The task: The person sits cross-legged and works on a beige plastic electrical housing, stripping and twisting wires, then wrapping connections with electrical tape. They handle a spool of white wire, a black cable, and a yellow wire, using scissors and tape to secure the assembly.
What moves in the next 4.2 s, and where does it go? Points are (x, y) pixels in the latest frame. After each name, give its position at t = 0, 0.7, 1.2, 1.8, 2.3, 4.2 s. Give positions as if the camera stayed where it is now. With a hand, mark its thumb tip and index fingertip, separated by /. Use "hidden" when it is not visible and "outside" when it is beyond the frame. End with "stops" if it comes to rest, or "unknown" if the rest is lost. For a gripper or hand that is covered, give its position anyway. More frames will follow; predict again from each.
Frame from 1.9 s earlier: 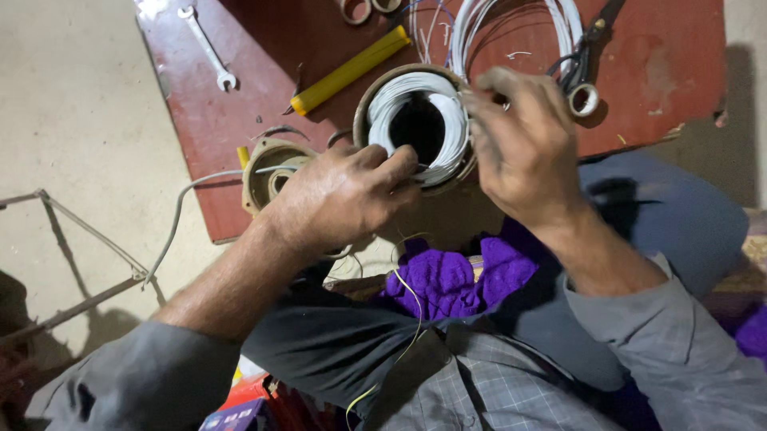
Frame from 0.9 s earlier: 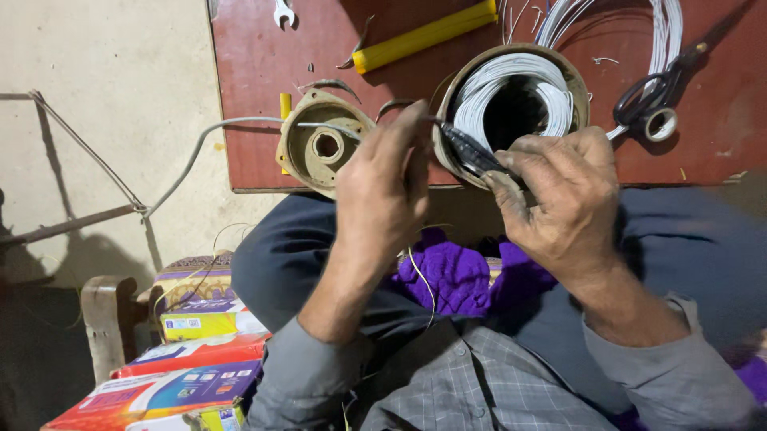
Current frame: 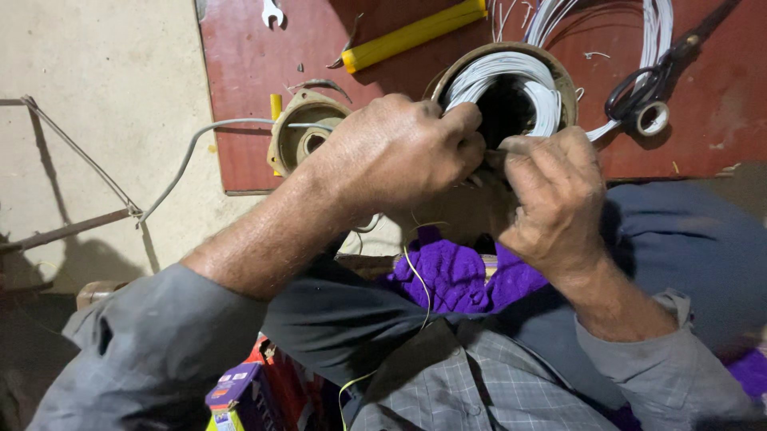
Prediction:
black taped cable: (493, 159) (506, 149) (480, 175) (497, 172) (500, 164) (521, 174)
left hand: (451, 170)/(449, 154) (469, 161)/(476, 146) (453, 160)/(458, 149) (492, 194)/(478, 165) (502, 186)/(483, 150) (436, 248)/(423, 217)
right hand: (481, 184)/(505, 148) (486, 180)/(508, 160) (502, 206)/(506, 180) (535, 172)/(514, 136) (540, 153)/(520, 124) (635, 84)/(640, 64)

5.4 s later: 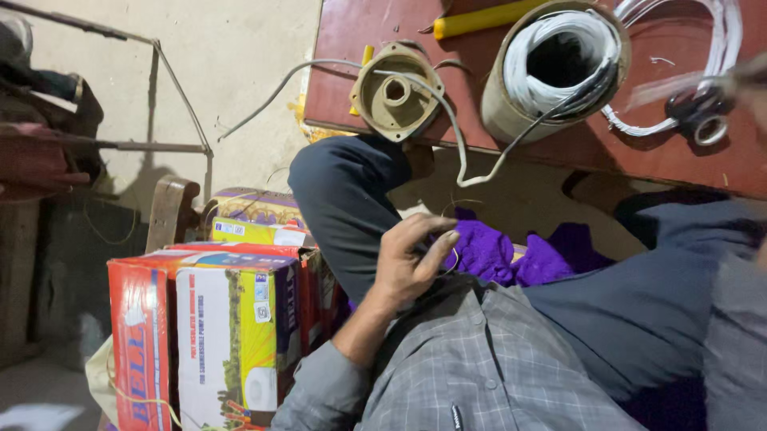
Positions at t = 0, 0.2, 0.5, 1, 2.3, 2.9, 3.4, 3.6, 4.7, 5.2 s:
yellow binding wire: (453, 263) (453, 263) (453, 263) (453, 263) (453, 263) (453, 263) (453, 263) (453, 263) (544, 222) (538, 198)
short folded white wire loop: (665, 89) (537, 233) (490, 248) (435, 243) (655, 120) (610, 86) (565, 109) (565, 116) stops
left hand: (458, 239)/(455, 226) (487, 260)/(487, 229) (468, 255)/(474, 247) (413, 226)/(433, 229) (490, 177)/(489, 164) (484, 148)/(483, 140) (470, 143)/(471, 136) (477, 127)/(476, 121) (565, 269)/(575, 257) (491, 217)/(504, 204)
right hand: (672, 98)/(679, 83) (566, 238)/(571, 221) (500, 249)/(510, 231) (468, 261)/(460, 238) (720, 86)/(700, 94) (649, 42)/(631, 52) (596, 129)/(595, 120) (582, 141)/(590, 128) (580, 143)/(588, 136) (592, 131)/(593, 129)

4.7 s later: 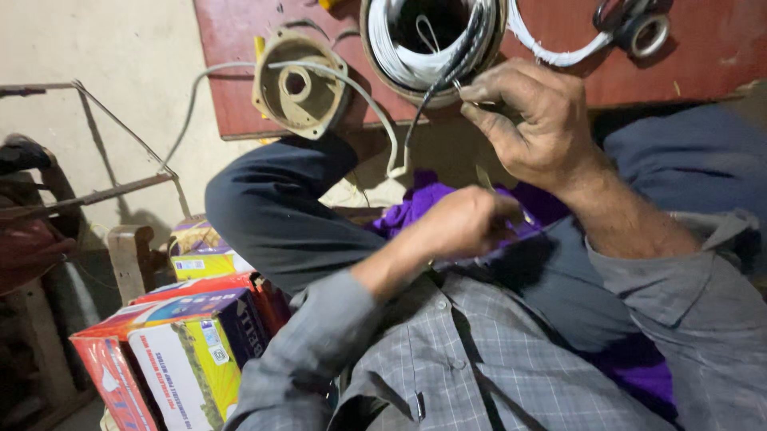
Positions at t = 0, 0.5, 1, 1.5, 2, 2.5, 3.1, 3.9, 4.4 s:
yellow binding wire: (485, 182) (459, 168) (463, 138) (447, 198) (441, 193) (426, 181) (410, 196) (396, 190) (414, 187)
left hand: (506, 234)/(515, 218) (406, 207)/(415, 191) (433, 185)/(429, 148) (383, 85)/(379, 69) (399, 47)/(403, 26) (410, 11)/(427, 1) outside (372, 27)/outside (277, 15)/outside
right hand: (471, 107)/(476, 98) (482, 89)/(483, 85) (477, 92)/(478, 87) (470, 98)/(476, 88) (472, 97)/(475, 86) (492, 105)/(486, 92) (482, 108)/(479, 90) (483, 107)/(481, 98) (475, 111)/(478, 106)

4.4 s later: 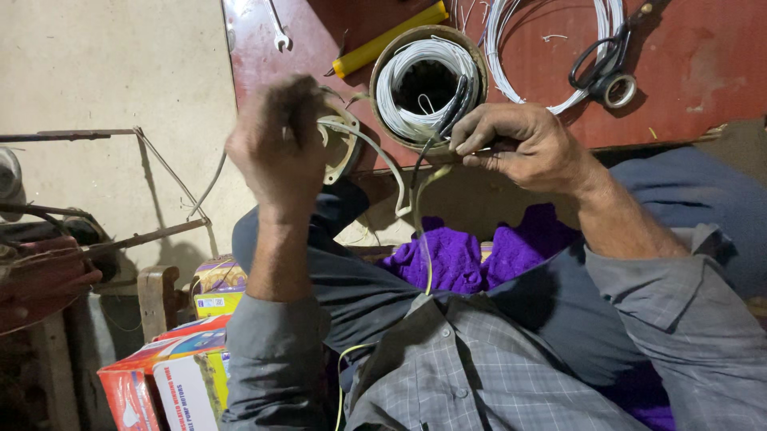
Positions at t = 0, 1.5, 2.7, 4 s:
yellow binding wire: (419, 227) (417, 265) (486, 219) (482, 189)
short folded white wire loop: (441, 129) (479, 149) (441, 120) (448, 126)
left hand: (305, 93)/(299, 73) (415, 228)/(400, 223) (455, 232)/(459, 207) (485, 194)/(500, 195)

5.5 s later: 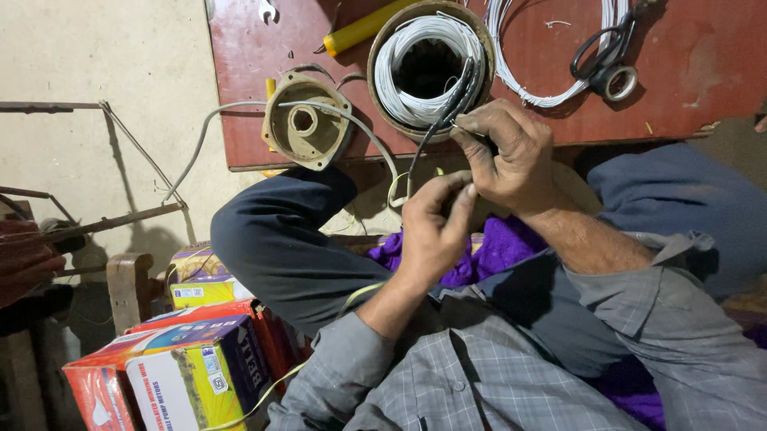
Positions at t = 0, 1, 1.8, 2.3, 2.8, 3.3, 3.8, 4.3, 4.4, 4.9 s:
yellow binding wire: (360, 293) (344, 230) (324, 87) (330, 88) (314, 221) (375, 178) (454, 142) (450, 159) (452, 152) (457, 118)
short folded white wire loop: (453, 122) (442, 113) (453, 125) (459, 130) (470, 146) (470, 162) (541, 160) (575, 29) (559, 40) (559, 40)
left hand: (472, 192)/(473, 175) (387, 93)/(383, 86) (440, 68)/(434, 75) (432, 74)/(446, 68) (414, 88)/(440, 70) (413, 88)/(436, 74) (421, 113)/(450, 74) (383, 130)/(406, 84) (377, 141)/(402, 92) (398, 107)/(406, 75)
right hand: (454, 130)/(468, 123) (465, 142)/(466, 124) (483, 160)/(473, 138) (493, 165)/(483, 143) (507, 175)/(496, 166) (509, 198)/(506, 185) (617, 175)/(615, 162) (572, 57)/(579, 38) (561, 65)/(569, 38) (477, 130)/(474, 116)

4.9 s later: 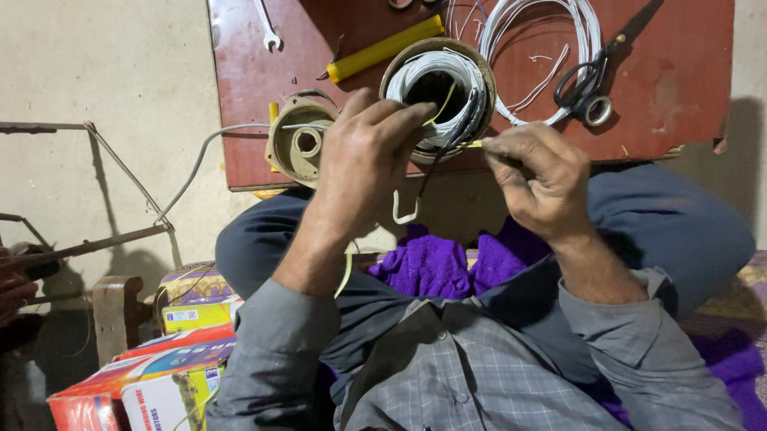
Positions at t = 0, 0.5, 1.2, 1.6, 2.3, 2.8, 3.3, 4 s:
yellow binding wire: (472, 145) (480, 136) (477, 146) (489, 156) (462, 145) (443, 190) (451, 183) (440, 155)
left hand: (419, 135)/(429, 107) (418, 134)/(434, 104) (436, 142)/(427, 136) (454, 149)/(455, 133) (396, 113)/(414, 127) (406, 66)/(430, 129) (487, 227)/(473, 244) (430, 187)/(426, 177)
right hand: (489, 156)/(487, 143) (490, 146)/(500, 134) (493, 157)/(501, 147) (497, 168)/(504, 160) (557, 202)/(537, 200) (508, 161)/(504, 175) (520, 147)/(508, 167) (492, 160)/(494, 142)

